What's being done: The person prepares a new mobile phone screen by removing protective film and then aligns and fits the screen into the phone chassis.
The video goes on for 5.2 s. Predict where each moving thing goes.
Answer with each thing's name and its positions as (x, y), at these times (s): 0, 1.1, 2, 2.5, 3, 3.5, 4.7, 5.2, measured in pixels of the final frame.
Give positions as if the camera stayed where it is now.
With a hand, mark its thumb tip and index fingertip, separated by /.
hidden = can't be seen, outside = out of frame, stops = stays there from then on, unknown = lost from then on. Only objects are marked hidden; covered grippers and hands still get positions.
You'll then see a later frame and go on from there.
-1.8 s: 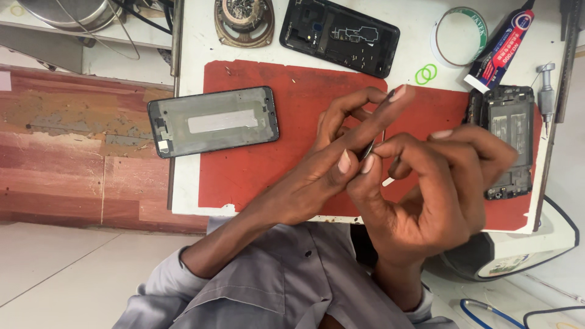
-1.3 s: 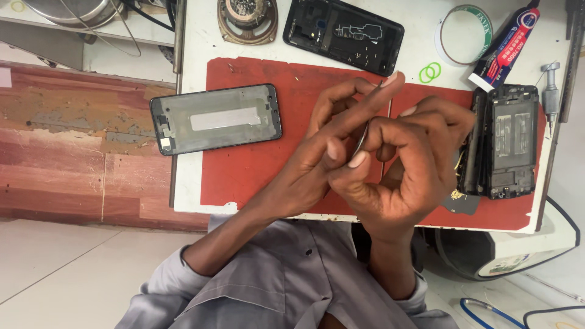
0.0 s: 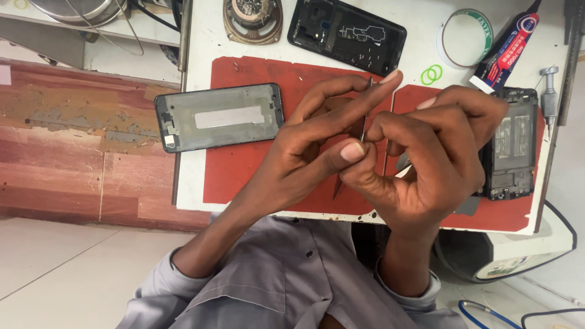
new phone screen with green-striped back: (360, 137) (359, 137) (334, 127) (346, 124) (306, 104) (321, 122) (361, 156) (328, 140)
white protective film strip: hidden hidden (331, 141) (346, 141) (376, 210) hidden hidden hidden
left hand: (358, 150)/(374, 112) (364, 157)/(378, 115) (313, 102)/(340, 62) (324, 102)/(350, 57) (247, 72)/(279, 30) (268, 74)/(318, 40) (308, 82)/(385, 70) (276, 80)/(309, 41)
right hand: (336, 144)/(378, 124) (336, 151)/(386, 128) (380, 175)/(398, 166) (352, 154)/(371, 145) (448, 231)/(441, 236) (561, 225)/(565, 222) unknown

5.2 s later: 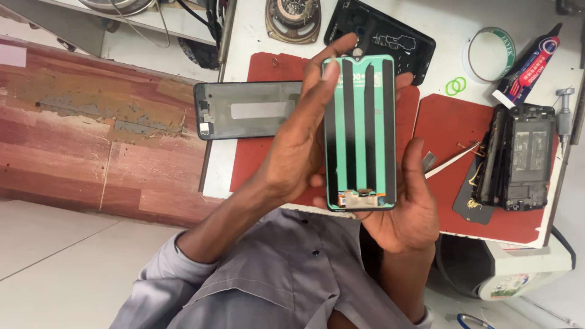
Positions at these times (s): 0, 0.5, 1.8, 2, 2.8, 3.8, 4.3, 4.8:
new phone screen with green-striped back: (360, 133) (425, 140) (451, 124) (453, 121) (502, 122) (504, 120) (501, 117) (503, 114)
grey phone chassis with black rim: (256, 110) (256, 110) (256, 110) (256, 110) (256, 106) (274, 118) (268, 67) (317, 99)
left hand: (327, 68)/(355, 36) (362, 127)/(365, 53) (400, 221)/(411, 181) (399, 216)/(411, 184) (254, 113)/(257, 75) (267, 132)/(288, 103) (266, 77)/(260, 19) (264, 64)/(322, 39)
right hand: (423, 148)/(351, 142) (478, 160)/(400, 123) (491, 165)/(453, 117) (496, 160)/(447, 107) (542, 163)/(484, 107) (547, 158)/(489, 100) (541, 155)/(482, 93) (548, 151)/(487, 85)

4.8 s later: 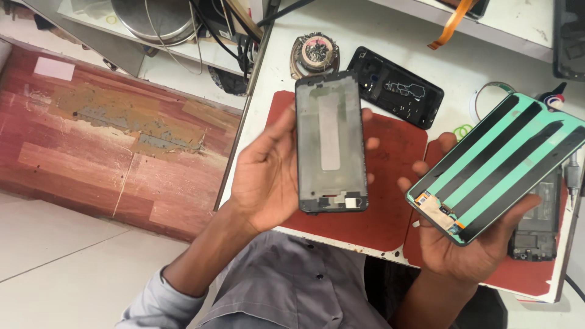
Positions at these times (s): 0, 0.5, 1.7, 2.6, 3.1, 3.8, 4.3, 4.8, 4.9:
new phone screen with green-striped back: (498, 167) (491, 167) (405, 142) (390, 137) (397, 135) (398, 135) (392, 134) (384, 132) (384, 133)
grey phone chassis with black rim: (331, 143) (322, 132) (330, 134) (342, 127) (347, 129) (349, 131) (348, 131) (342, 130) (343, 130)
left hand: (287, 110)/(338, 91) (273, 107)/(343, 83) (307, 156)/(316, 83) (330, 149)/(342, 92) (331, 157)/(347, 94) (337, 160)/(350, 97) (337, 155)/(347, 98) (336, 151)/(340, 99) (336, 152)/(340, 98)
right hand: (540, 205)/(484, 139) (525, 220)/(487, 141) (374, 197)/(424, 139) (365, 188)/(404, 129) (370, 185)/(406, 130) (374, 185)/(410, 131) (369, 180)/(403, 127) (363, 179)/(392, 126) (363, 177)/(391, 126)

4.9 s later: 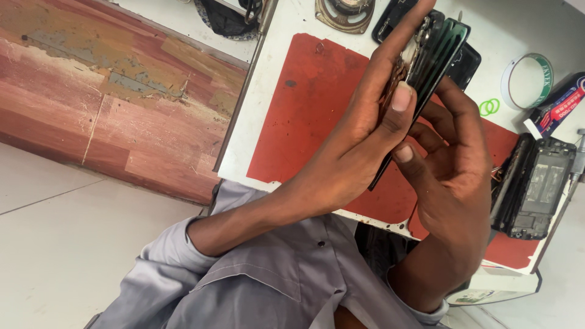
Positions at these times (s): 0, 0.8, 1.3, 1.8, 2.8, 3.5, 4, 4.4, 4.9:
new phone screen with green-striped back: (430, 91) (414, 97) (414, 96) (416, 97) (408, 100) (408, 107) (396, 101) (367, 100) (363, 116)
grey phone chassis with black rim: (411, 78) (412, 78) (411, 79) (410, 81) (402, 94) (401, 101) (396, 103) (367, 101) (363, 118)
left hand: (389, 108)/(397, 39) (401, 102)/(401, 35) (403, 96)/(395, 37) (398, 102)/(393, 47) (416, 92)/(416, 29) (404, 101)/(405, 42) (400, 87)/(376, 12) (429, 128)/(387, 55) (429, 112)/(394, 63)
right hand: (397, 143)/(436, 85) (393, 140)/(432, 72) (390, 138)/(430, 67) (391, 135)/(434, 66) (381, 151)/(425, 80) (380, 160)/(425, 84) (425, 184)/(431, 145) (390, 189)/(398, 156) (380, 194)/(388, 170)

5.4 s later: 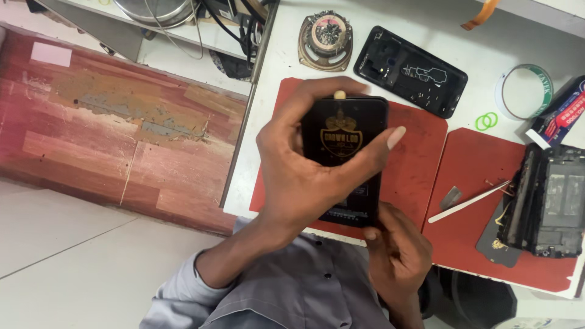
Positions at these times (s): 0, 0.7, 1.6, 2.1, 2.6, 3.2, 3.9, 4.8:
new phone screen with green-striped back: (342, 161) (351, 163) (354, 146) (351, 147) (347, 140) (358, 137) (366, 156) (368, 146)
grey phone chassis with black rim: (342, 163) (351, 164) (356, 147) (353, 148) (349, 142) (359, 138) (367, 157) (369, 147)
left hand: (392, 137)/(360, 94) (391, 133)/(367, 110) (357, 89)/(347, 77) (353, 95)/(333, 79) (340, 84)/(330, 67) (380, 111)/(314, 24) (395, 146)/(365, 82) (394, 127)/(343, 67)
right hand: (367, 225)/(379, 200) (365, 223)/(374, 201) (379, 211)/(372, 202) (387, 205)/(370, 213) (372, 208)/(364, 183) (394, 210)/(379, 181) (393, 221)/(380, 190) (415, 211)/(394, 186)

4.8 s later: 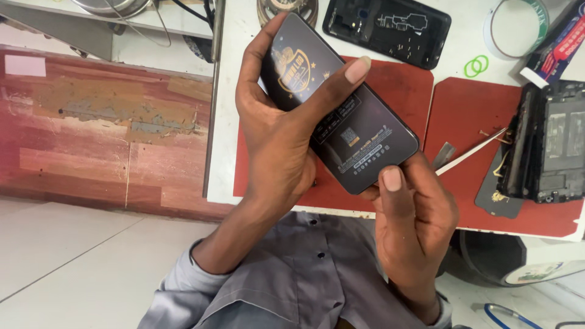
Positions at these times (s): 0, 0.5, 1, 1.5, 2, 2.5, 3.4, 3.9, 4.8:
new phone screen with green-striped back: (335, 105) (329, 104) (303, 109) (312, 125) (341, 132) (352, 135) (367, 159) (369, 164) (360, 177)
grey phone chassis with black rim: (336, 106) (330, 105) (303, 110) (310, 120) (337, 129) (348, 131) (361, 156) (364, 159) (355, 173)
left hand: (356, 77)/(297, 16) (351, 75)/(287, 13) (160, 104)/(241, 12) (208, 122)/(340, 57) (255, 161)/(382, 81) (286, 154)/(382, 90) (316, 165)/(387, 120) (320, 172)/(391, 123) (319, 196)/(391, 135)
right hand: (396, 172)/(373, 147) (384, 172)/(362, 171) (376, 173)/(356, 140) (367, 135)/(402, 111) (369, 120)/(402, 116) (378, 118)/(411, 102) (391, 140)/(418, 119) (385, 145)/(420, 123) (375, 163)/(416, 138)

